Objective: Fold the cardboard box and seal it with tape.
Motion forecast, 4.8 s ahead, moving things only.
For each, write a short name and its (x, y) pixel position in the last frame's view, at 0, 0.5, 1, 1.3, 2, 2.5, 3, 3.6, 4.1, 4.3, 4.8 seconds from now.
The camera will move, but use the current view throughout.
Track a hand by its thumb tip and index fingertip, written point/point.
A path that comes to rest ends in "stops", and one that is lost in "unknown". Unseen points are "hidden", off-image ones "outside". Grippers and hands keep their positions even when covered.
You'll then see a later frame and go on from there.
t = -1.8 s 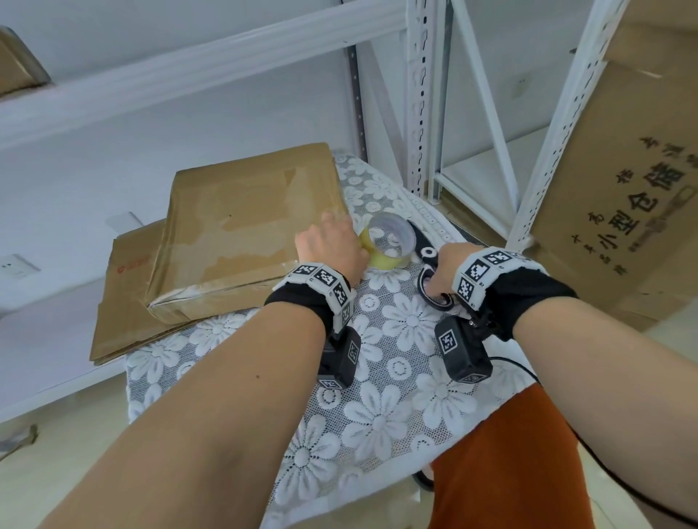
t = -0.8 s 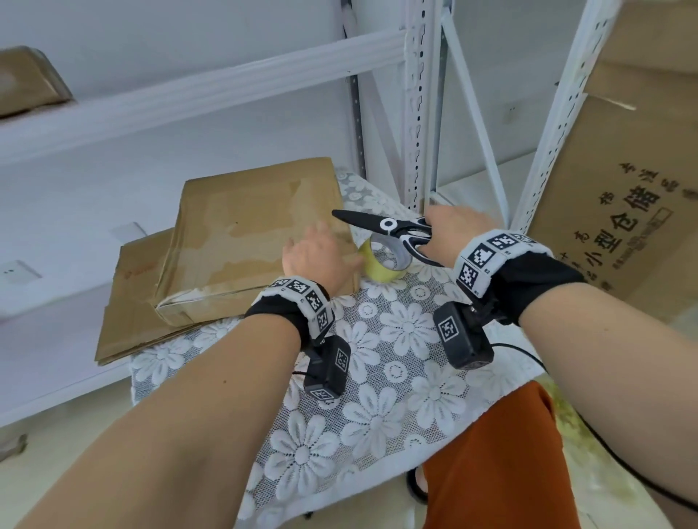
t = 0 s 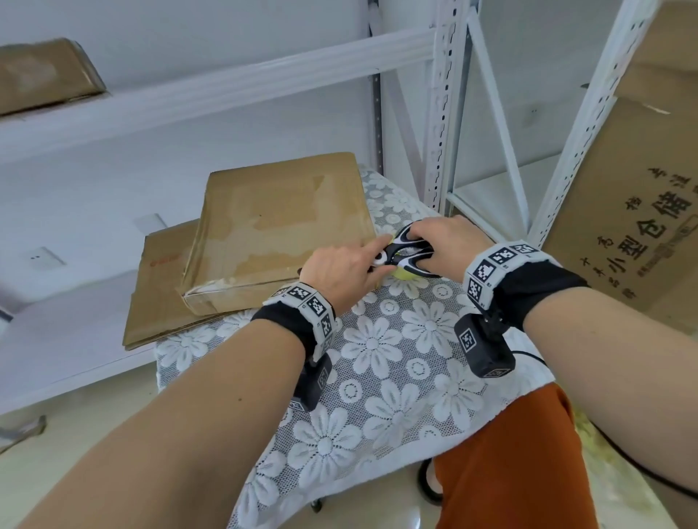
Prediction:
black and white scissors: (397, 252) (450, 237) (495, 229) (505, 226) (435, 208) (426, 172) (437, 178) (407, 189) (453, 184) (468, 201) (467, 240)
black scissors blade cover: (369, 263) (418, 279) (461, 293) (485, 300) (454, 274) stops
yellowish tape roll: (408, 269) (408, 269) (408, 269) (408, 269) (408, 269) (408, 269) (408, 269) (408, 269) (408, 269) (408, 269) (411, 252)
left hand: (395, 262)/(384, 227) (392, 268)/(388, 240) (449, 301)/(486, 288) (453, 301)/(492, 285) (380, 281)/(360, 239) (383, 275)/(361, 242) (382, 272)/(362, 245) (393, 265)/(363, 242) (397, 263)/(361, 244) (396, 261)/(361, 244) (391, 254)/(360, 240)
right hand: (413, 253)/(410, 244) (443, 255)/(463, 257) (454, 253)/(483, 261) (460, 256)/(488, 259) (461, 215)/(460, 192) (456, 183)/(451, 180) (435, 191)/(440, 189) (421, 191)/(436, 206) (462, 219)/(481, 198) (452, 236)/(484, 236) (422, 234)/(431, 248)

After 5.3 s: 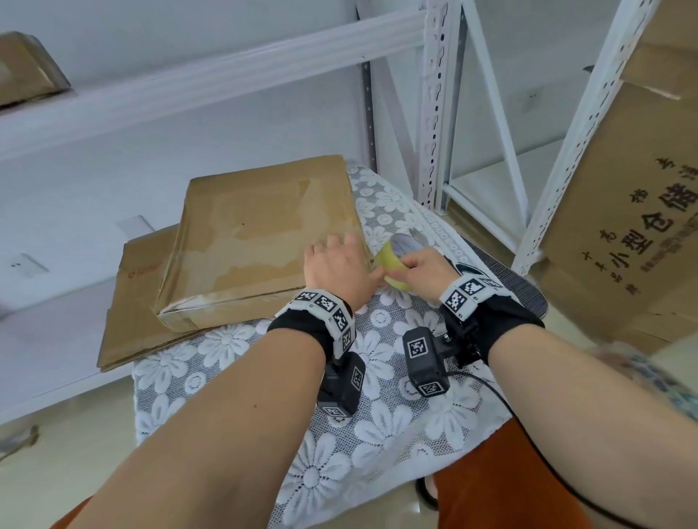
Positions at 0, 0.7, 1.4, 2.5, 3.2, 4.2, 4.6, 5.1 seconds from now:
yellowish tape roll: (399, 259) (397, 255) (407, 246) (434, 228) (417, 244) stops
left hand: (382, 262)/(347, 247) (383, 258)/(347, 239) (389, 262)/(361, 255) (365, 247)/(358, 245) (366, 247)/(361, 246) (349, 270)/(342, 237) (345, 272)/(340, 243) (343, 277)/(340, 243)
right hand: (383, 265)/(410, 284) (390, 247)/(404, 275) (391, 251)/(402, 268) (418, 233)/(424, 254) (372, 258)/(366, 249) (373, 246)/(365, 241) (341, 246)/(365, 268) (352, 256)/(364, 267)

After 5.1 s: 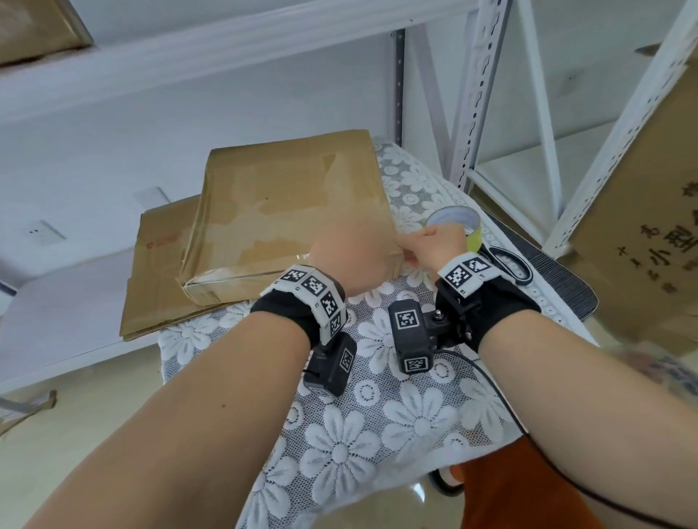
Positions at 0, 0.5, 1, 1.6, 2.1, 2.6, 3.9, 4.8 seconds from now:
left hand: (382, 260)/(378, 224) (381, 261)/(378, 218) (379, 271)/(377, 221) (324, 282)/(303, 223) (288, 268)/(294, 240) (303, 285)/(297, 236) (194, 235)/(195, 249) (248, 302)/(229, 265)
right hand: (391, 238)/(402, 251) (417, 253)/(411, 245) (409, 260)/(400, 245) (333, 281)/(324, 279) (308, 313)/(293, 279) (303, 314)/(297, 246) (323, 279)/(358, 214) (277, 285)/(317, 227)

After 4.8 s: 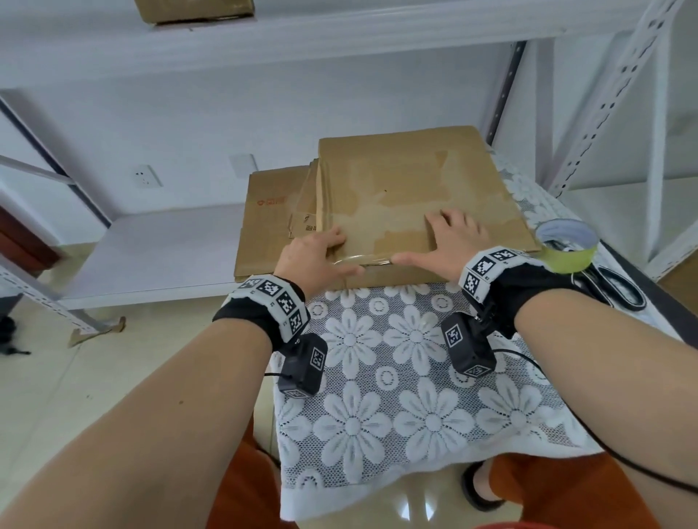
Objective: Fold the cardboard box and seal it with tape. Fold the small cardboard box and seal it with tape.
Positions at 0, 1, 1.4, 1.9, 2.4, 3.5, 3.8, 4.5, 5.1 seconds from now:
large brown cardboard box: (417, 204) (415, 203) (417, 204) (419, 202) (420, 203) (396, 163) (445, 152) (692, 56) (632, 109)
left hand: (362, 267)/(345, 231) (291, 216)/(301, 224) (343, 250)/(329, 245) (329, 250)/(325, 241) (339, 243)/(325, 252) (323, 233)/(319, 239) (357, 231)/(348, 237) (426, 243)/(408, 251) (559, 266)/(556, 219)
right hand: (392, 257)/(429, 213) (372, 242)/(415, 209) (378, 235)/(416, 216) (392, 225)/(413, 205) (378, 225)/(414, 212) (472, 183)/(500, 166) (530, 181)/(518, 207) (663, 180)/outside (620, 223)/(683, 219)

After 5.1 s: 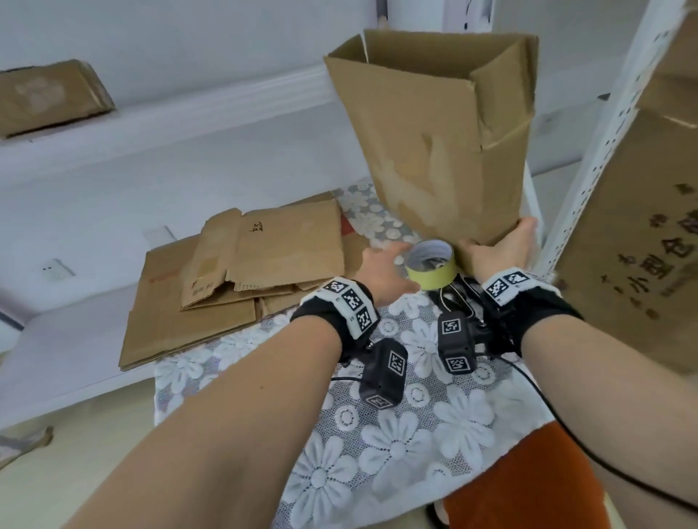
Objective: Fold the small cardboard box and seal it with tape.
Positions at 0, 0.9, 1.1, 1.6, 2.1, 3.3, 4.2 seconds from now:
large brown cardboard box: (442, 142) (478, 142) (476, 143) (481, 144) (448, 147) (452, 154) (392, 185)
yellowish tape roll: (431, 264) (392, 283) (394, 284) (411, 282) (432, 283) (425, 289) (425, 289)
left hand: (417, 289)/(410, 245) (401, 297)/(391, 289) (401, 298)/(392, 285) (416, 299)/(403, 277) (442, 314)/(428, 281) (397, 355)/(377, 297) (302, 409)/(263, 341)
right hand: (461, 238)/(508, 224) (453, 243)/(508, 239) (454, 236)/(502, 232) (466, 242)/(525, 223) (453, 236)/(507, 216) (460, 244)/(529, 223) (295, 383)/(301, 327)

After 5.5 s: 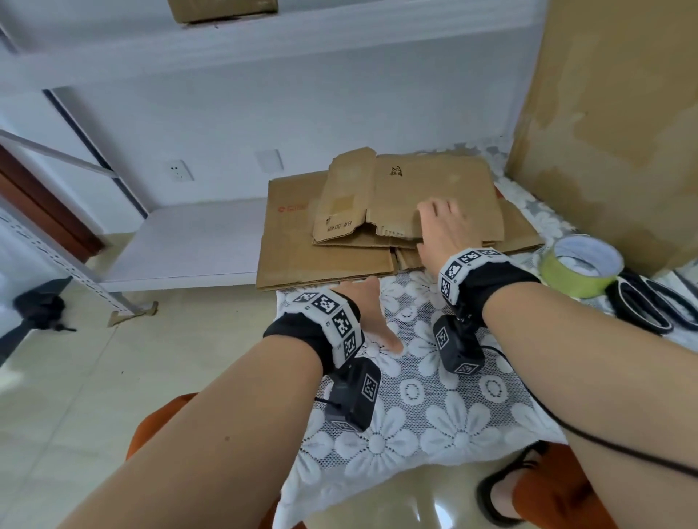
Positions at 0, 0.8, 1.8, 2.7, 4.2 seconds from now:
small brown cardboard box: (409, 199) (396, 178) (392, 173) (403, 167) (404, 165)
left hand: (401, 352)/(374, 300) (392, 224)/(386, 233) (349, 186)/(374, 120) (356, 178)/(392, 132) (369, 189)/(389, 145)
right hand: (423, 235)/(420, 212) (460, 164)/(450, 151) (437, 179)/(455, 140) (448, 151)/(414, 113) (372, 261)/(397, 227)

